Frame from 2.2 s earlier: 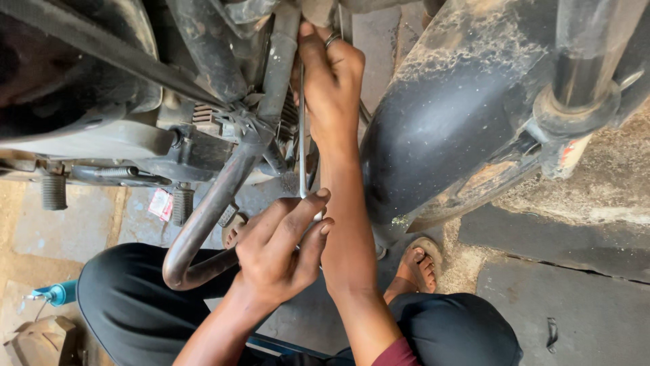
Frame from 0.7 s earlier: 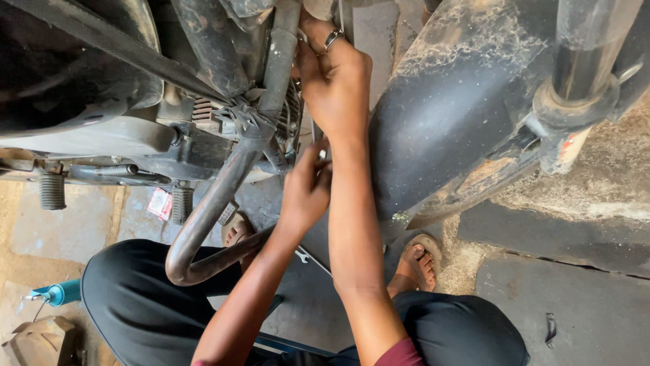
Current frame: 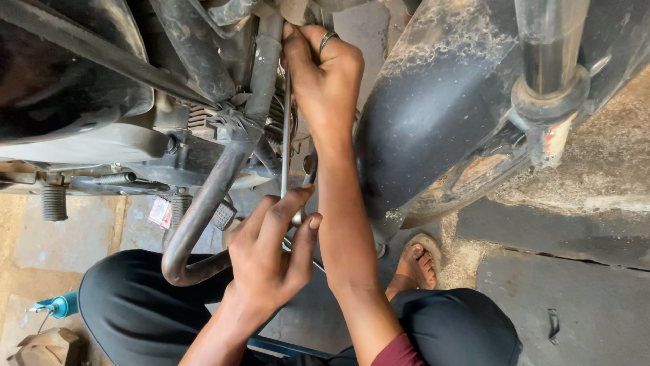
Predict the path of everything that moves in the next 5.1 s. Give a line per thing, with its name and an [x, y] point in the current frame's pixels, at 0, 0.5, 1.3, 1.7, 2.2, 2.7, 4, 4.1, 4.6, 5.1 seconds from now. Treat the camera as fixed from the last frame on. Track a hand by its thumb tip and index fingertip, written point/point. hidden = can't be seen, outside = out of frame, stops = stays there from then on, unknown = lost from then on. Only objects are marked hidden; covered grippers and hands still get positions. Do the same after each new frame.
silver ring spanner: [286, 132] [297, 125] [298, 312] [290, 298] [292, 293] [320, 118] [332, 114] [334, 114] [330, 114] [330, 118]
left hand: [310, 212]/[304, 188] [315, 162]/[317, 165] [304, 301]/[326, 283] [297, 292]/[317, 274] [305, 289]/[326, 270] [316, 189]/[337, 187] [312, 138]/[324, 125] [316, 140]/[328, 125] [309, 148]/[321, 129] [309, 154]/[320, 134]
right hand: [293, 34]/[282, 44] [286, 50]/[286, 21] [291, 33]/[298, 41] [294, 33]/[293, 27] [294, 31]/[291, 23] [278, 25]/[279, 13] [277, 38]/[276, 19] [280, 40]/[278, 21] [278, 39]/[274, 29] [284, 36]/[274, 16]

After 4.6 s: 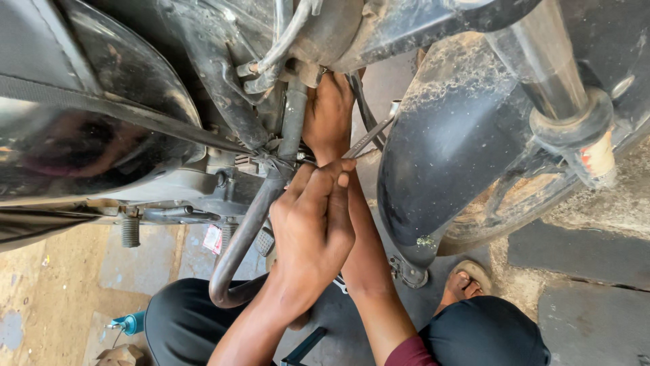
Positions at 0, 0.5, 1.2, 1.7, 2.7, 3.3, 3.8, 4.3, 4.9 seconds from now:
left hand: [338, 181]/[347, 163] [338, 185]/[347, 168] [339, 188]/[349, 171] [338, 187]/[345, 170] [332, 189]/[340, 171] [325, 193]/[333, 175] [324, 197]/[332, 176] [320, 195]/[328, 176] [320, 198]/[327, 179]
right hand: [311, 83]/[308, 76] [316, 81]/[307, 66] [316, 82]/[314, 69] [315, 80]/[313, 66] [317, 82]/[318, 66] [317, 78]/[321, 65] [318, 79]/[322, 61] [316, 78]/[316, 61] [316, 78]/[316, 64]

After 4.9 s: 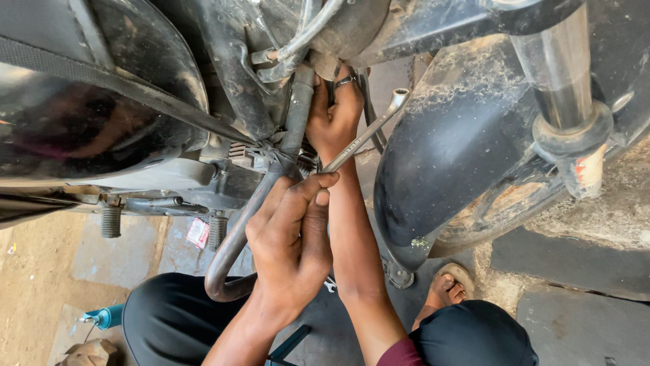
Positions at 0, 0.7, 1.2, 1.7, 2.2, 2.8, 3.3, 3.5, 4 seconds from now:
silver ring spanner: [348, 153] [351, 164] [348, 166] [338, 164] [341, 163] [342, 162] [340, 162] [351, 166] [342, 165]
left hand: [320, 195]/[329, 176] [320, 208]/[329, 189] [319, 208]/[328, 192] [310, 210]/[318, 195] [311, 210]/[318, 194] [312, 209]/[322, 193] [309, 209]/[318, 196] [318, 211]/[328, 195] [310, 213]/[319, 197]

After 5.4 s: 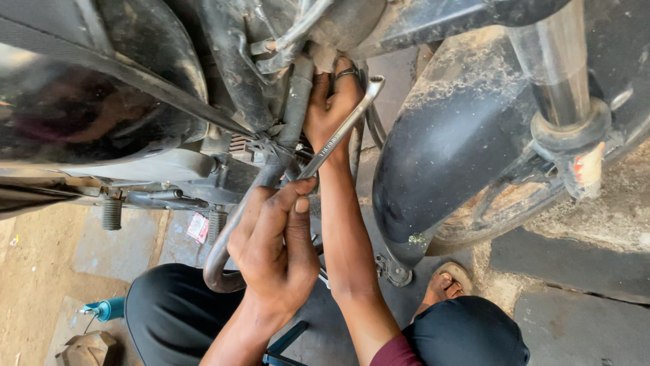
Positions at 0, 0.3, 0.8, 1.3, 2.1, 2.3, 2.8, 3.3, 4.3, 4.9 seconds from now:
silver ring spanner: [322, 155] [327, 152] [317, 152] [316, 150] [306, 143] [313, 141] [315, 141] [310, 140] [214, 216] [185, 215]
round silver horn with bracket: hidden hidden hidden hidden hidden hidden hidden [328, 166] [419, 261] hidden
left hand: [298, 197]/[305, 181] [300, 197]/[308, 182] [290, 196]/[298, 180] [289, 195]/[296, 178] [283, 194]/[287, 177] [293, 191]/[301, 173] [282, 190]/[302, 170] [284, 179]/[297, 163] [152, 275]/[164, 278] [142, 276]/[152, 290]
right hand: [322, 66]/[321, 50] [322, 74]/[324, 52] [323, 70]/[326, 50] [322, 68]/[325, 48] [327, 79]/[328, 72] [345, 76]/[330, 69] [322, 81]/[338, 74] [351, 148]/[348, 138] [402, 264]/[396, 249] [427, 250]/[430, 247]

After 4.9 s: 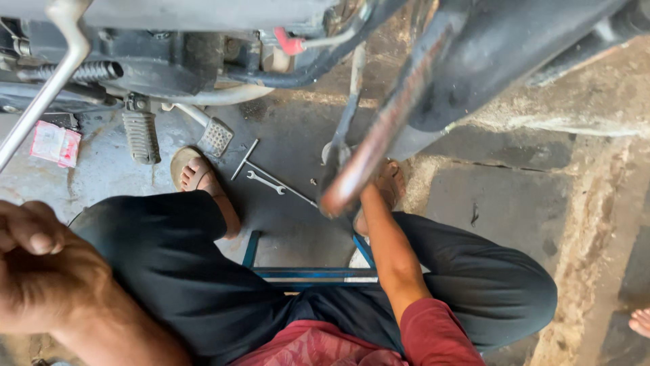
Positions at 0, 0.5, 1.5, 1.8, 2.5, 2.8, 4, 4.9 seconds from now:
silver ring spanner: [25, 122] [118, 130] [463, 158] [378, 162] [319, 192] stops
right hand: [351, 148]/[353, 144] [360, 133]/[360, 130] [411, 144]/[374, 125] [363, 150]/[355, 155] [351, 138]/[356, 135] outside outside outside

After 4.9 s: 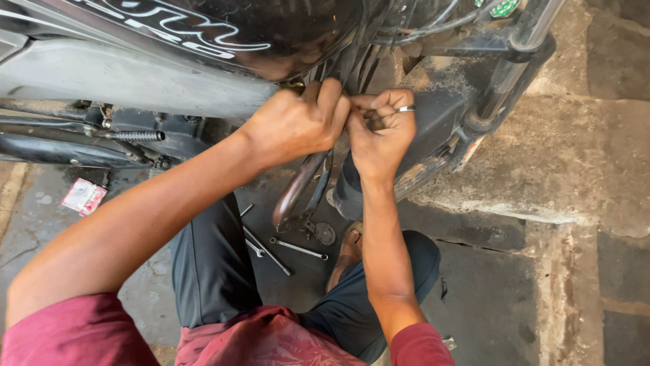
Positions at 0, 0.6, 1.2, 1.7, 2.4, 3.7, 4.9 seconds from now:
left hand: [320, 113]/[319, 107] [328, 115]/[330, 101] [346, 113]/[340, 102] [341, 120]/[335, 111] [323, 115]/[318, 109] [330, 110]/[323, 76] [332, 110]/[332, 102]
right hand: [354, 106]/[379, 102] [344, 110]/[360, 94] [362, 101]/[386, 83] [354, 103]/[374, 86] [346, 99]/[365, 86] [354, 92]/[362, 78] [348, 96]/[366, 89]

